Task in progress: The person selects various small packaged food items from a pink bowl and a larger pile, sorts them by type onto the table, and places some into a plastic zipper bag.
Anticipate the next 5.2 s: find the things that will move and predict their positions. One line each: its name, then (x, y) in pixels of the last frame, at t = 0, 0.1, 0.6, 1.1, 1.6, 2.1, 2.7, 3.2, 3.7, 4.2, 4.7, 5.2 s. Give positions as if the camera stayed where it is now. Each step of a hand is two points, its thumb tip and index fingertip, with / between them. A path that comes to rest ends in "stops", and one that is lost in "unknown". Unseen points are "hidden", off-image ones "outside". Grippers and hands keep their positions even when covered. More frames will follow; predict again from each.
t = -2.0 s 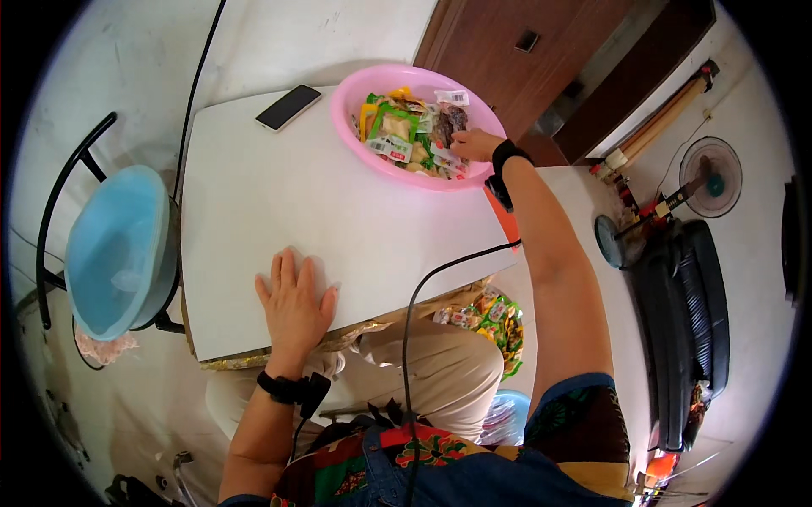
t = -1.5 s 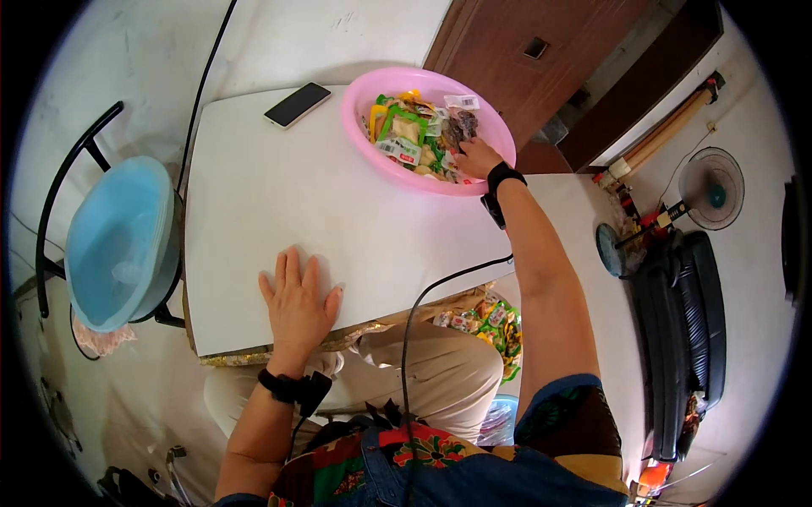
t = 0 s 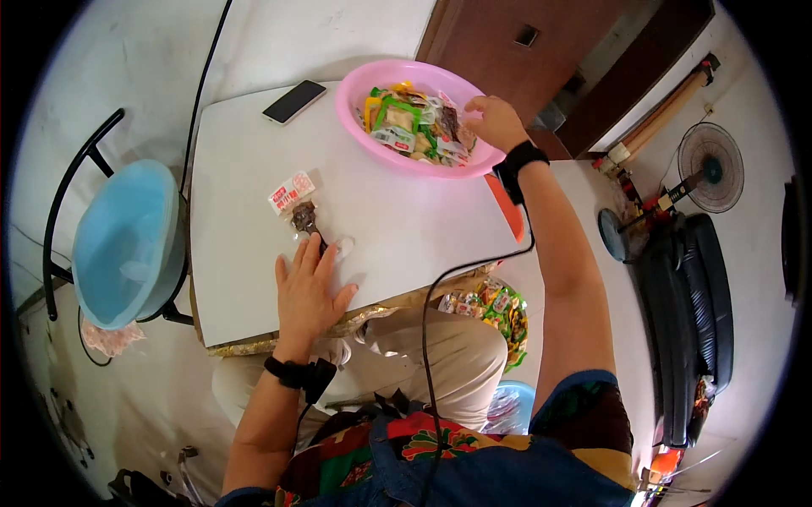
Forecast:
pink plastic bowl: (421, 119) (421, 119) (421, 119) (421, 119) (421, 119) (421, 119) (421, 119) (421, 119) (421, 119) (430, 123) (431, 153) (420, 165)
dark meat snack packet with red-white label: (303, 215) (304, 214) (299, 215) (302, 218) (292, 230) (276, 248) (271, 245) (264, 215) (235, 165) (243, 157) stops
dark meat snack packet with red-white label: (448, 120) (448, 120) (445, 122) (470, 94) (378, 185) (346, 242) (317, 231) (308, 205) (271, 155) (281, 145) stops
green-edged snack packet: hidden hidden hidden hidden hidden hidden hidden hidden hidden hidden (433, 173) (423, 186)
left hand: (352, 284)/(329, 247) (352, 286)/(331, 247) (348, 290)/(328, 249) (350, 286)/(333, 247) (331, 278)/(325, 257) (298, 293)/(297, 276) (306, 287)/(304, 251) (316, 260)/(308, 223) (276, 205)/(268, 169) (394, 174)/(404, 140) (411, 218)/(401, 199) (412, 189)/(407, 171)
right hand: (465, 118)/(468, 111) (456, 119)/(454, 112) (448, 147)/(465, 140) (508, 84)/(511, 80) (414, 176)/(405, 169) (353, 293)/(350, 261) (327, 283)/(323, 254) (404, 252)/(405, 237) (384, 219)/(379, 211) (427, 218)/(421, 216) (357, 274)/(350, 271) (354, 267)/(350, 261)

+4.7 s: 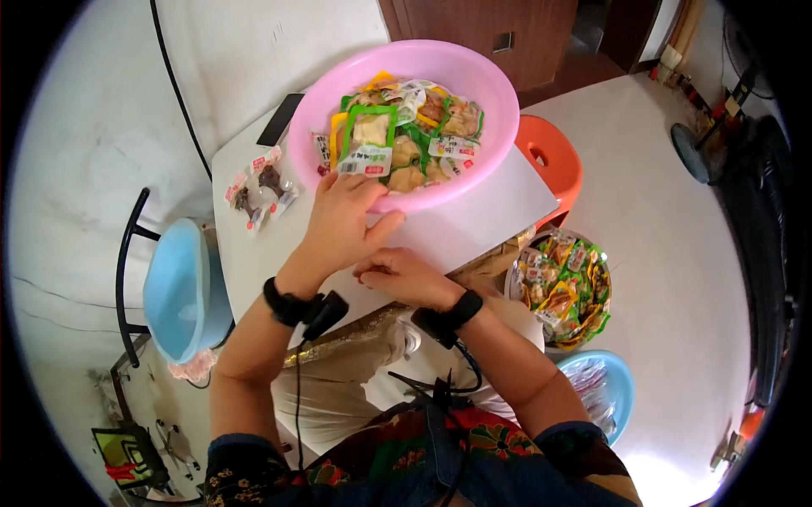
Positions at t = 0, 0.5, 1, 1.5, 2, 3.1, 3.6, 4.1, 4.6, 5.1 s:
green-edged snack packet: (407, 150) (419, 163) (424, 160) (334, 146) (269, 295) (286, 294) (286, 294) (286, 294) (286, 294) (273, 297)
green-edged snack packet: (459, 128) (459, 128) (459, 128) (459, 128) (459, 128) (459, 128) (479, 146) (272, 225) (270, 305) (260, 307)
left hand: (395, 209)/(381, 191) (408, 169)/(401, 151) (407, 173)/(417, 150) (312, 118)/(319, 110) (249, 256)/(254, 251) (467, 126)/(455, 115) (469, 122)/(461, 124) (246, 189)/(253, 190) (277, 265)/(272, 247) (268, 310)/(260, 290)
right hand: (363, 278)/(360, 275) (361, 271)/(360, 264) (364, 266)/(363, 258) (359, 266)/(357, 257) (352, 280)/(354, 271) (350, 311)/(346, 295) (356, 299)/(354, 286) (355, 285)/(353, 271) (340, 294)/(331, 265) (335, 297)/(321, 278)

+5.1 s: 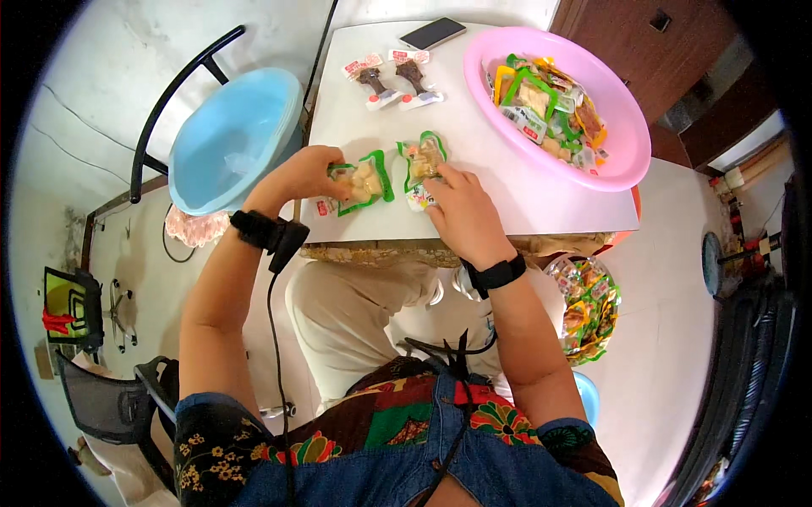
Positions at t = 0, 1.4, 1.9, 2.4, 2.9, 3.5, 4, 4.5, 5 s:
green-edged snack packet: (355, 183) (361, 159) (355, 117) (350, 84) hidden hidden (357, 86) stops
green-edged snack packet: (424, 169) (419, 161) (404, 119) (393, 88) (403, 66) (399, 69) stops
yellow-edged snack packet: hidden hidden (557, 67) (557, 67) (557, 67) (558, 77) (552, 41) (462, 130) (395, 177)
left hand: (342, 194)/(338, 171) (412, 196)/(422, 157) unknown
right hand: (435, 210)/(430, 184) (442, 198)/(444, 181) (488, 166)/(477, 156) (557, 156)/(529, 146) (559, 148)/(534, 143) (517, 166)/(502, 158) (517, 160)/(501, 150) (478, 157)/(463, 147) (440, 166)/(435, 167)

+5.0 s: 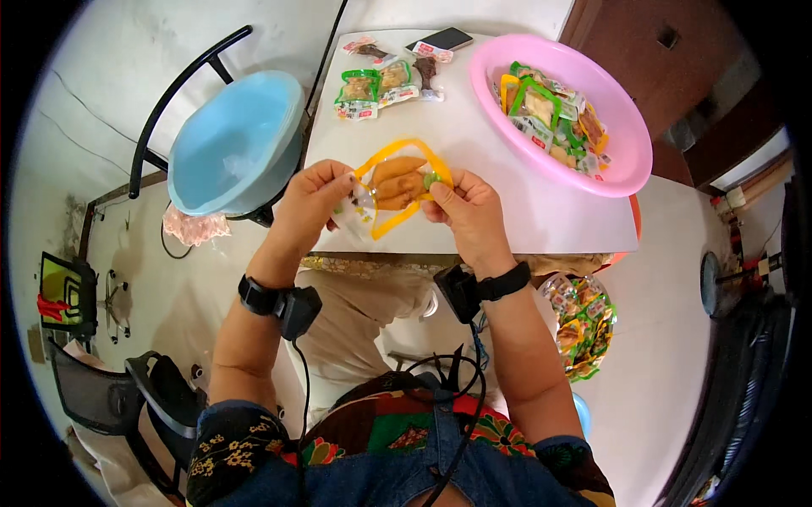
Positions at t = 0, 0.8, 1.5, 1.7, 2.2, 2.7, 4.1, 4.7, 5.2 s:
yellow-edged snack packet: (391, 189) (358, 164) (417, 173) (417, 173) (417, 173) hidden (358, 151) (345, 136) (345, 137)
yellow-edged snack packet: (590, 124) (590, 124) (590, 124) (584, 124) (620, 73) (461, 124) (415, 163) (395, 139) (396, 144)
left hand: (352, 182)/(357, 184) (339, 187)/(334, 168) (572, 104)/(582, 91) (568, 109)/(585, 93) (592, 59)/(594, 53) (432, 130)/(438, 115) (399, 209)/(390, 164) (382, 175)/(372, 136) (248, 152)/(241, 154)
right hand: (437, 179)/(432, 179) (428, 196)/(433, 174) (428, 241)/(431, 228) (436, 242)/(438, 231) (449, 237)/(452, 225) (471, 202)/(478, 175) (408, 211)/(402, 170) (400, 187)/(397, 131) (570, 165)/(583, 144)

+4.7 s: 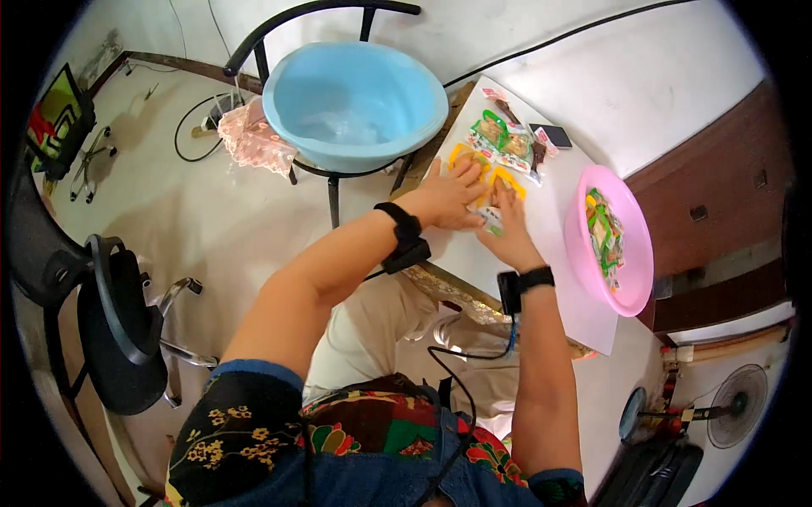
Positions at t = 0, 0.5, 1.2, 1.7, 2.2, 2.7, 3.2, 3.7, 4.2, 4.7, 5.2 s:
clear plastic zipper bag: (348, 127) (351, 124) (417, 117) (496, 275) (503, 332) (519, 371) (500, 379) (504, 377) (506, 374) (509, 376) (498, 375)
left hand: (478, 218)/(482, 182) (360, 117)/(349, 113) (348, 137)/(361, 141) (420, 266)/(431, 246) (478, 290)/(485, 280) (484, 301)/(484, 307) (482, 323)/(492, 304) (472, 336)/(480, 326) (480, 329)/(486, 326) (485, 334)/(507, 318) (483, 328)/(488, 316)
right hand: (480, 233)/(502, 190) (595, 278)/(609, 268) (533, 281)/(532, 253) (516, 288)/(508, 283) (524, 356)/(526, 345) (555, 384)/(548, 382) (528, 379)/(525, 376) (541, 381)/(533, 372) (525, 390)/(519, 387) (530, 386)/(527, 382) (530, 385)/(523, 385)

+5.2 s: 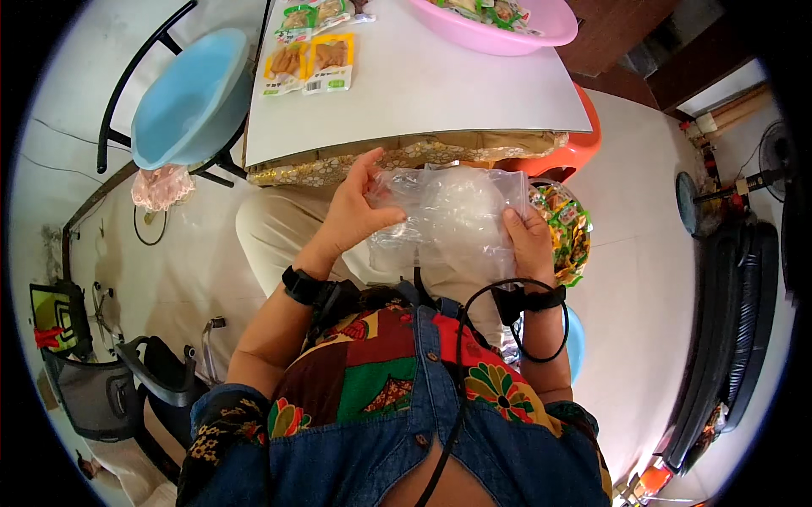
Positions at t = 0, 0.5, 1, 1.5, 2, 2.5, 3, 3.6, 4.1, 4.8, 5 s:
clear plastic zipper bag: (448, 218) (434, 212) (454, 195) (442, 186) (444, 167) (408, 143) (393, 156) (368, 172) (333, 110) (398, 77) (393, 77)
left hand: (388, 179)/(389, 164) (348, 156)/(360, 163) (359, 177)/(380, 194) (331, 174)/(334, 186) (454, 235)/(449, 206) (438, 217)/(421, 194) (404, 193)/(408, 194) (381, 206)/(378, 208) (345, 141)/(364, 121) (365, 118)/(376, 94) (350, 116)/(343, 89)
right hand: (505, 210)/(499, 215) (515, 206)/(503, 217) (531, 195)/(520, 203) (526, 195)/(515, 205) (479, 188)/(470, 175) (457, 178)/(438, 177) (427, 182)/(421, 179) (415, 180)/(407, 182) (408, 169)/(432, 125) (445, 110)/(445, 106) (447, 113)/(445, 109)

